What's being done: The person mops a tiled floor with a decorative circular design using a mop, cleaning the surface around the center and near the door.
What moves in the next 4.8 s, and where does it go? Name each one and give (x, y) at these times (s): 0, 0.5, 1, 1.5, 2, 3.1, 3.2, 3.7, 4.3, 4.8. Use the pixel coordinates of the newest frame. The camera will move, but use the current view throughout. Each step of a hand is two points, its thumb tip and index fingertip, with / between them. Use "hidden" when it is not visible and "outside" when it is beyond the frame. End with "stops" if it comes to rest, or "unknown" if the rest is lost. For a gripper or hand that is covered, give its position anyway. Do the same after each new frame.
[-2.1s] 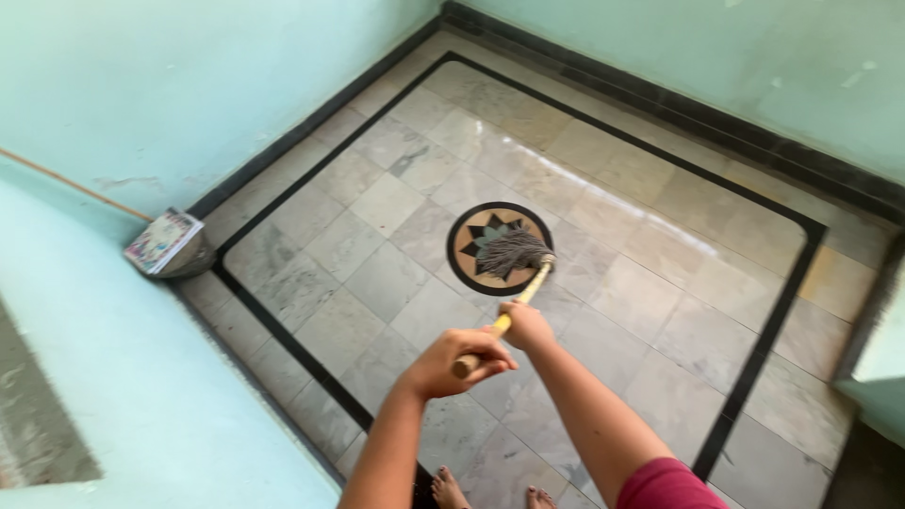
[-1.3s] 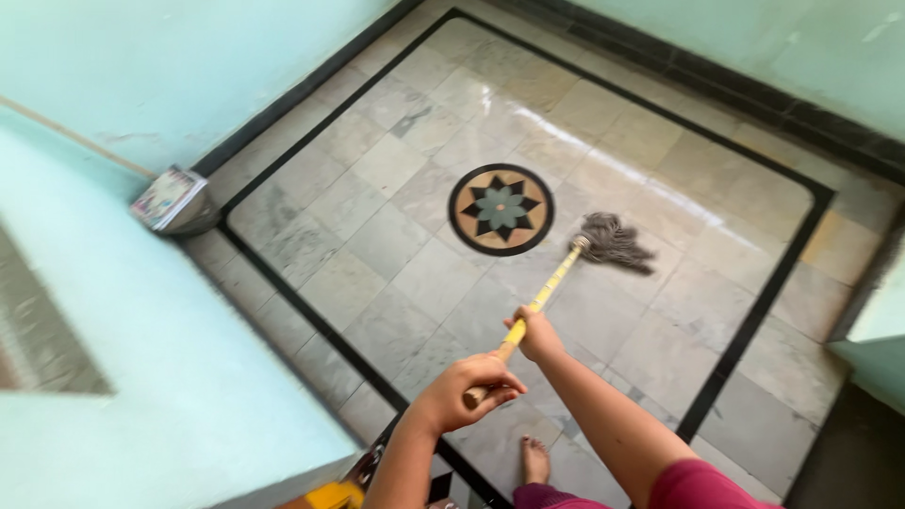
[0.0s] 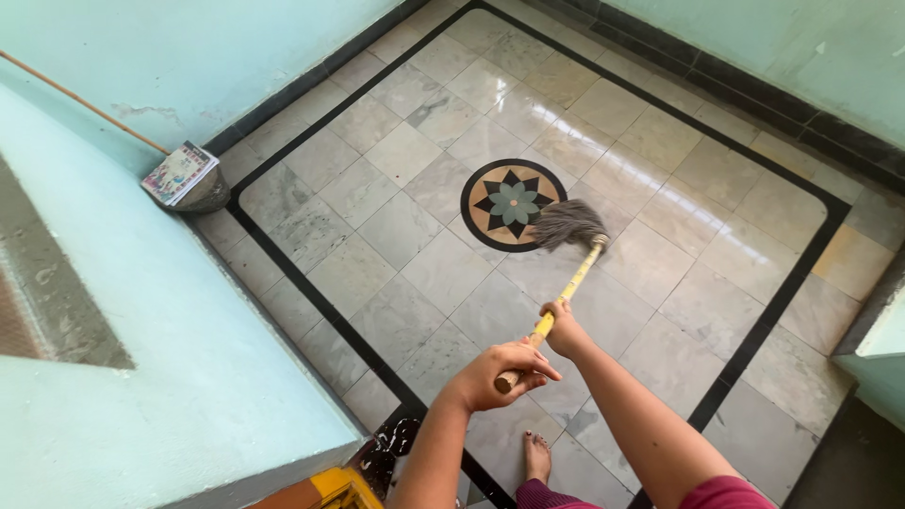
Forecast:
string mop with yellow handle: (571, 287) (411, 332) (261, 481) (431, 397) (758, 373) (567, 335) (587, 335) (795, 326) (860, 385) (694, 355)
left hand: (546, 383)/(554, 378) (398, 452)/(396, 448) outside outside (751, 482)/(747, 469) (409, 355)/(418, 362) (441, 361)/(450, 364) (757, 396)/(773, 393) (801, 501)/(807, 475) (634, 400)/(636, 403)
right hand: (536, 327)/(538, 308) (401, 358)/(403, 344) (281, 507)/(286, 499) (408, 404)/(408, 395) (672, 359)/(681, 368) (484, 344)/(491, 340) (508, 344)/(513, 337) (709, 355)/(729, 333) (742, 393)/(760, 401) (594, 340)/(615, 318)

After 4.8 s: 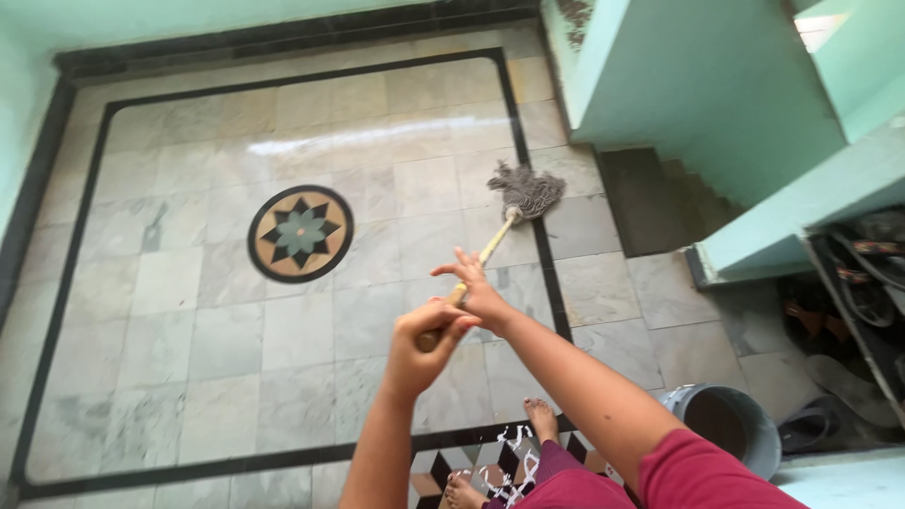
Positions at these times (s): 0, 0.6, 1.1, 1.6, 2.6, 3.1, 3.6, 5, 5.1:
string mop with yellow handle: (486, 253) (353, 305) (510, 255) (560, 264) (423, 334) (558, 277) (617, 312) (662, 416) (616, 416)
left hand: (468, 319)/(472, 320) (204, 401)/(230, 396) (450, 291)/(454, 292) (517, 311)/(527, 306) (449, 442)/(455, 434) (611, 360)/(612, 358) (612, 392)/(611, 392) outside outside
right hand: (432, 306)/(433, 278) (305, 364)/(306, 348) (475, 289)/(466, 274) (497, 289)/(509, 284) (409, 385)/(403, 377) (529, 318)/(527, 310) (549, 344)/(559, 340) (582, 413)/(592, 411) (535, 424)/(543, 417)

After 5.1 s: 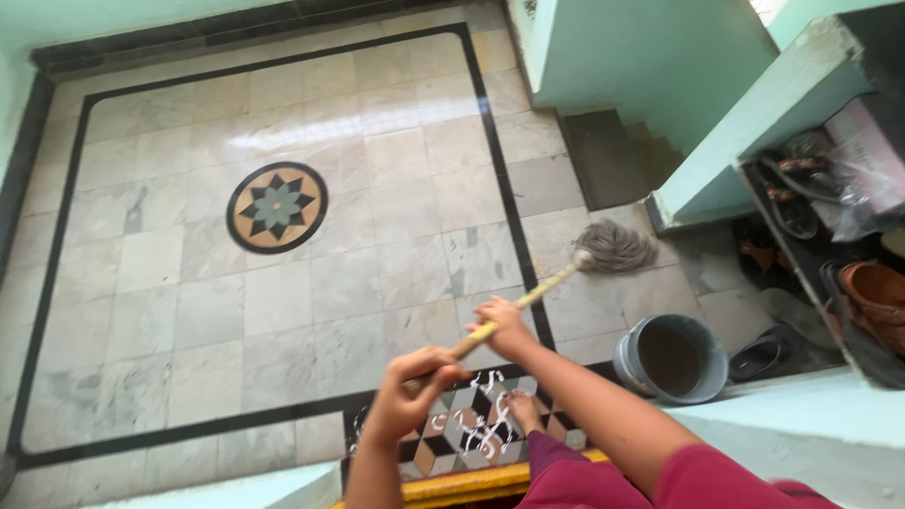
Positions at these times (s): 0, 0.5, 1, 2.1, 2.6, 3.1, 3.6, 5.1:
string mop with yellow handle: (532, 297) (344, 383) (470, 326) (505, 385) (535, 339) (545, 374) (419, 426) outside
left hand: (455, 371)/(461, 374) outside (432, 446)/(433, 435) outside (506, 472)/(509, 466) (499, 494)/(505, 485) outside outside
right hand: (471, 328)/(480, 323) (310, 450)/(314, 438) (436, 369)/(436, 359) (414, 460)/(423, 434) (477, 380)/(486, 376) (506, 395)/(503, 375) (378, 432)/(397, 423) outside

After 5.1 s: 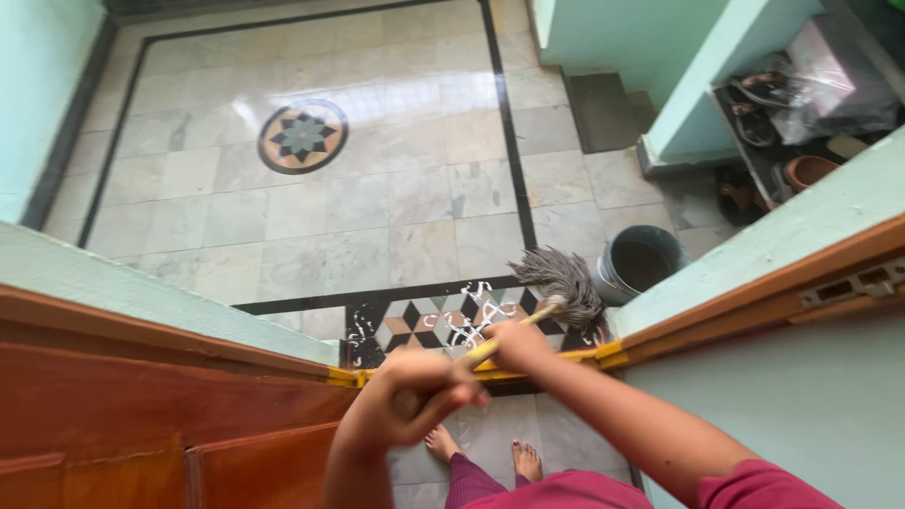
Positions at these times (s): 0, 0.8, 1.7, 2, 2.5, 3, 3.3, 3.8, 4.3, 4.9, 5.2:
string mop with yellow handle: (529, 321) (353, 333) (493, 304) (453, 295) (551, 257) (470, 224) (374, 199) (290, 164) (244, 120) (227, 72) (248, 54)
left hand: (475, 394)/(470, 402) (292, 303)/(312, 312) (376, 288)/(395, 305) (265, 264)/(298, 276) (513, 282)/(514, 284) (477, 244)/(480, 248) (333, 188)/(341, 197) (223, 106)/(226, 78) (167, 58)/(114, 8) outside outside
right hand: (490, 351)/(489, 345) (356, 344)/(359, 338) (422, 318)/(427, 316) (379, 310)/(380, 310) (510, 283)/(517, 279) (450, 241)/(444, 249) (350, 250)/(346, 231) (295, 190)/(308, 194) (264, 142)/(271, 154) (244, 105)/(250, 108) (262, 90)/(272, 101)

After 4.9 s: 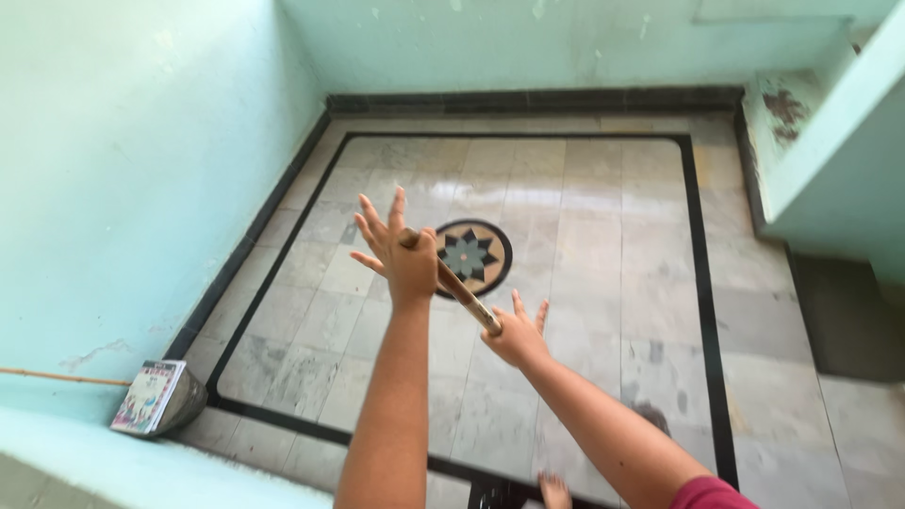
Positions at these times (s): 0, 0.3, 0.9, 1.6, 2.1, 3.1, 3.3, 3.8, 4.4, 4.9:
string mop with yellow handle: (488, 321) (510, 279) (488, 205) (380, 150) (373, 154) (341, 196) (360, 213) (485, 155) (470, 190) (394, 219)
left hand: (428, 235)/(400, 190) (453, 181)/(458, 157) (395, 141)/(409, 128) (333, 148)/(341, 139) (297, 142)/(304, 143) (233, 181)/(253, 185) (223, 212)/(245, 213) (455, 138)/(461, 141) (422, 200)/(430, 193) (275, 220)/(300, 222)
right hand: (485, 332)/(487, 327) (503, 297)/(508, 303) (449, 231)/(449, 222) (367, 209)/(373, 201) (376, 194)/(362, 197) (328, 257)/(321, 245) (353, 259)/(331, 260) (485, 204)/(477, 193) (455, 249)/(455, 238) (396, 264)/(373, 262)

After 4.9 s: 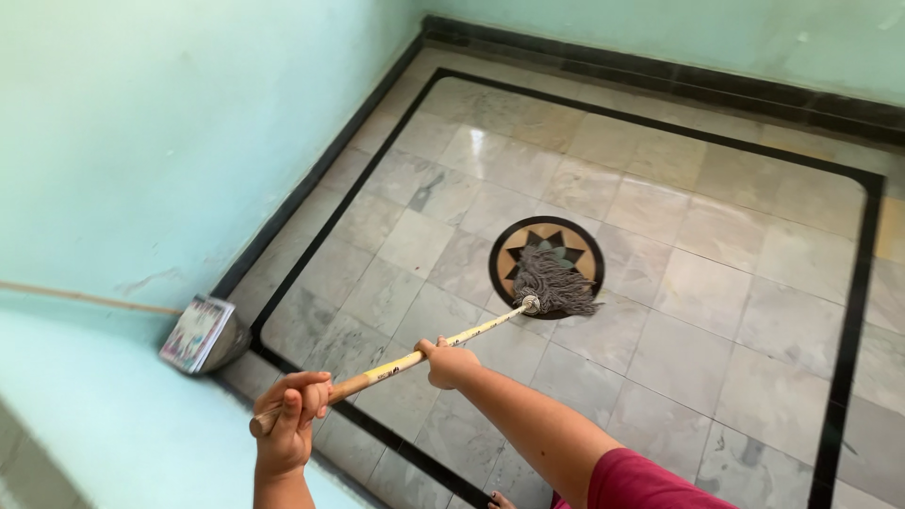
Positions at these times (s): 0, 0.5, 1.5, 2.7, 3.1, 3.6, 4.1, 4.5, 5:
string mop with yellow handle: (460, 338) (537, 283) (489, 213) (279, 122) (363, 44) (304, 86) (202, 234) (216, 229) (301, 52)
left hand: (285, 393)/(324, 377) (412, 265)/(437, 271) (355, 174)/(365, 189) (180, 166)/(200, 189) (353, 61)/(342, 67) (277, 102)/(274, 108) (157, 264)/(177, 277) (122, 289)/(158, 304) (247, 57)/(246, 71)
right hand: (449, 370)/(421, 352) (511, 312)/(496, 289) (451, 245)/(464, 239) (286, 156)/(267, 162) (383, 97)/(376, 82) (310, 140)/(319, 133) (228, 300)/(232, 298) (223, 294)/(229, 293) (305, 103)/(306, 102)

